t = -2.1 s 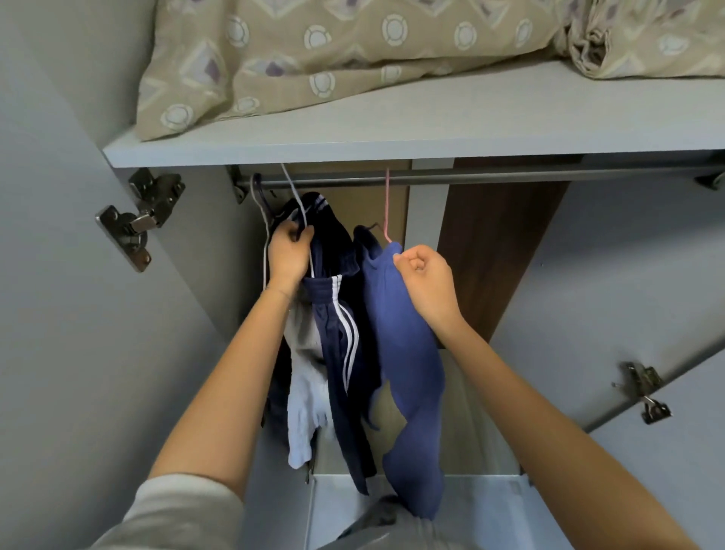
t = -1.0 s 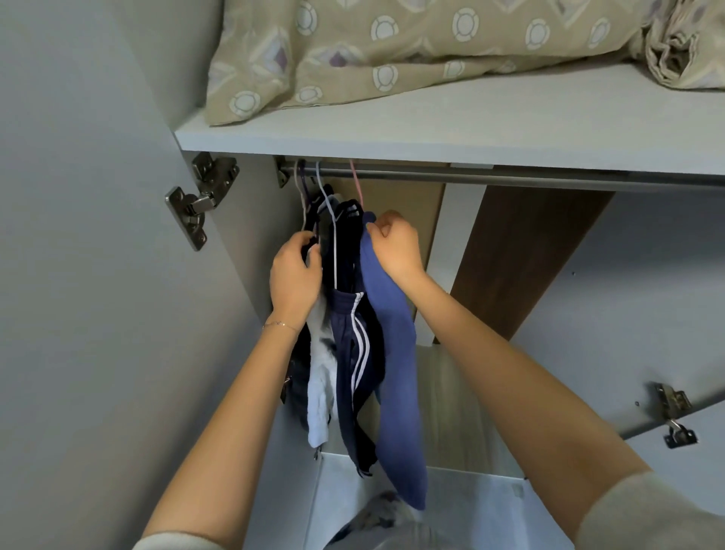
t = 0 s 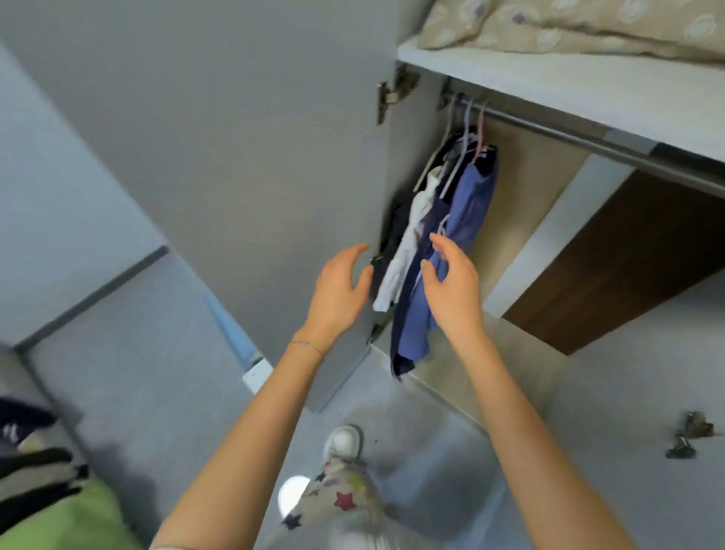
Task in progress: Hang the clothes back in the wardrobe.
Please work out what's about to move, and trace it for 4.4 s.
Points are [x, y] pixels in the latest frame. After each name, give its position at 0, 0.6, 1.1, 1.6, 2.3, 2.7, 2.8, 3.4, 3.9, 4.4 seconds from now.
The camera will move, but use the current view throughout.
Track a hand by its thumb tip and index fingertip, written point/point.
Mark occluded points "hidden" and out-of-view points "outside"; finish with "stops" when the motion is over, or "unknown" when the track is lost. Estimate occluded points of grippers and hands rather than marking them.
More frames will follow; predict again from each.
left hand: [367, 268]/[365, 247] outside outside outside outside outside outside outside outside outside
right hand: [427, 260]/[432, 234] [14, 473]/outside outside outside outside outside outside outside outside outside

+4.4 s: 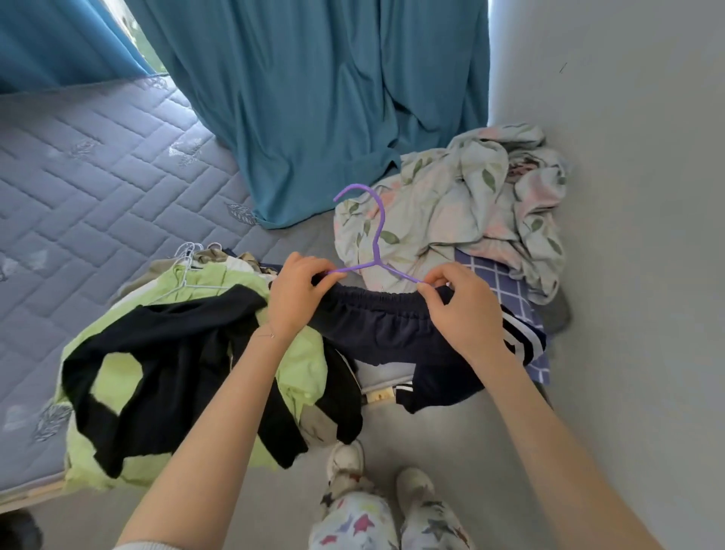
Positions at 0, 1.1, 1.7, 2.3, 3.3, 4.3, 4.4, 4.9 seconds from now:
navy striped pants on purple hanger: [397, 335] outside outside outside hidden hidden hidden hidden
left hand: [343, 272]/[336, 279] outside unknown
right hand: [424, 284]/[427, 285] outside unknown

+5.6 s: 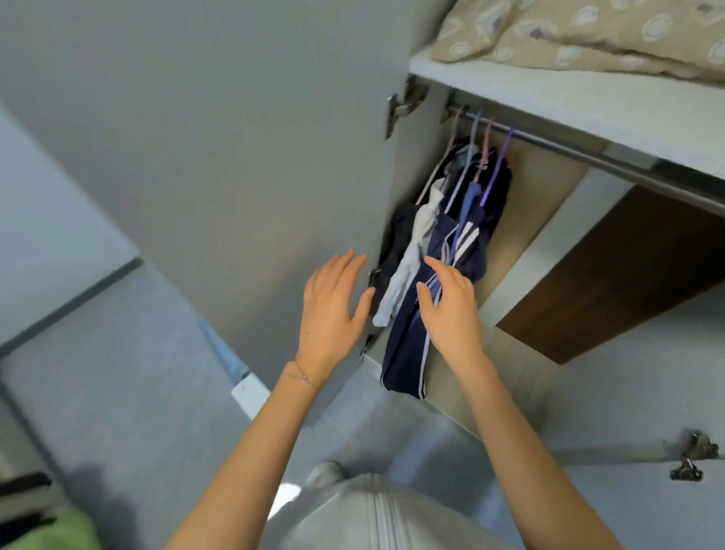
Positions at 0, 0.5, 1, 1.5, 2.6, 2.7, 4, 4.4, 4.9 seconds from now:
black long-sleeve top on hanger: [20, 505] [20, 505] [20, 505] [20, 505] [20, 505] [20, 505] outside outside outside
lime green hooded top on hanger: [57, 533] [57, 533] [57, 533] [57, 533] [57, 533] [57, 533] [57, 533] outside outside
left hand: [368, 290]/[360, 262] [165, 543]/[128, 514] outside outside outside outside outside outside outside
right hand: [421, 284]/[427, 259] [227, 475]/[203, 437] outside outside outside outside outside outside outside

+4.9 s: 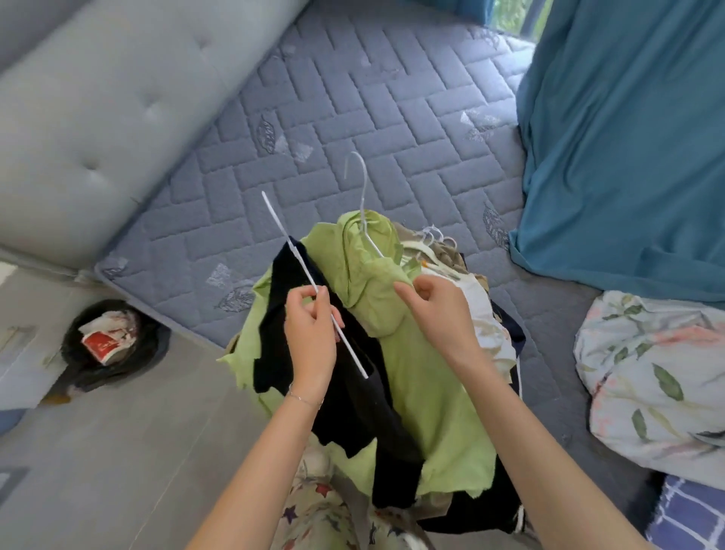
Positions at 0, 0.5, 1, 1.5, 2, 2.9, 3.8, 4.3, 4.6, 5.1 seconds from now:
black long-sleeve top on hanger: [340, 374] [43, 527] outside outside outside outside outside hidden hidden outside
lime green hooded top on hanger: [419, 363] [93, 510] outside outside outside outside outside hidden hidden hidden
left hand: [314, 288]/[318, 293] outside unknown
right hand: [392, 283]/[422, 304] outside unknown

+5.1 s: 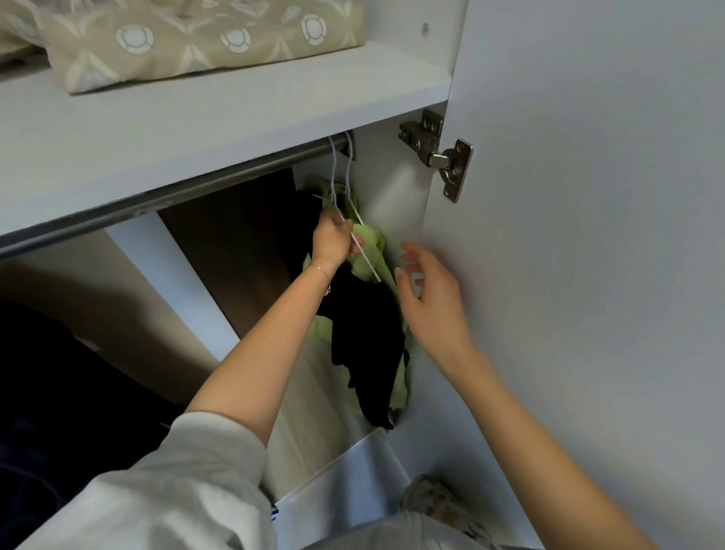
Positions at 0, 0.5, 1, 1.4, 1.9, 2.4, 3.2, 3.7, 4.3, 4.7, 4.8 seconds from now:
black long-sleeve top on hanger: [360, 318] [342, 387] stops
left hand: [346, 223]/[343, 225] [339, 289]/[339, 265] [534, 526]/[542, 454] unknown
right hand: [402, 269]/[398, 246] [401, 324]/[407, 290] outside unknown

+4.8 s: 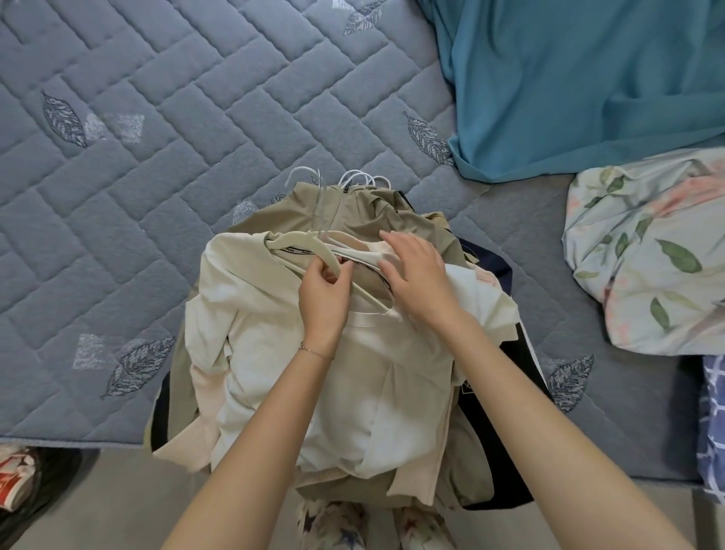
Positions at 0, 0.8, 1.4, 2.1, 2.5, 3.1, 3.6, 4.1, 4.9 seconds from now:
white T-shirt on cream hanger: [353, 363] [317, 371] outside hidden hidden hidden hidden hidden hidden
pale pink top on wire hanger: [416, 471] [411, 454] hidden hidden hidden hidden hidden hidden hidden
left hand: [352, 262]/[348, 266] [250, 265]/[266, 273] unknown
right hand: [381, 261]/[379, 241] [355, 252]/[358, 268] unknown

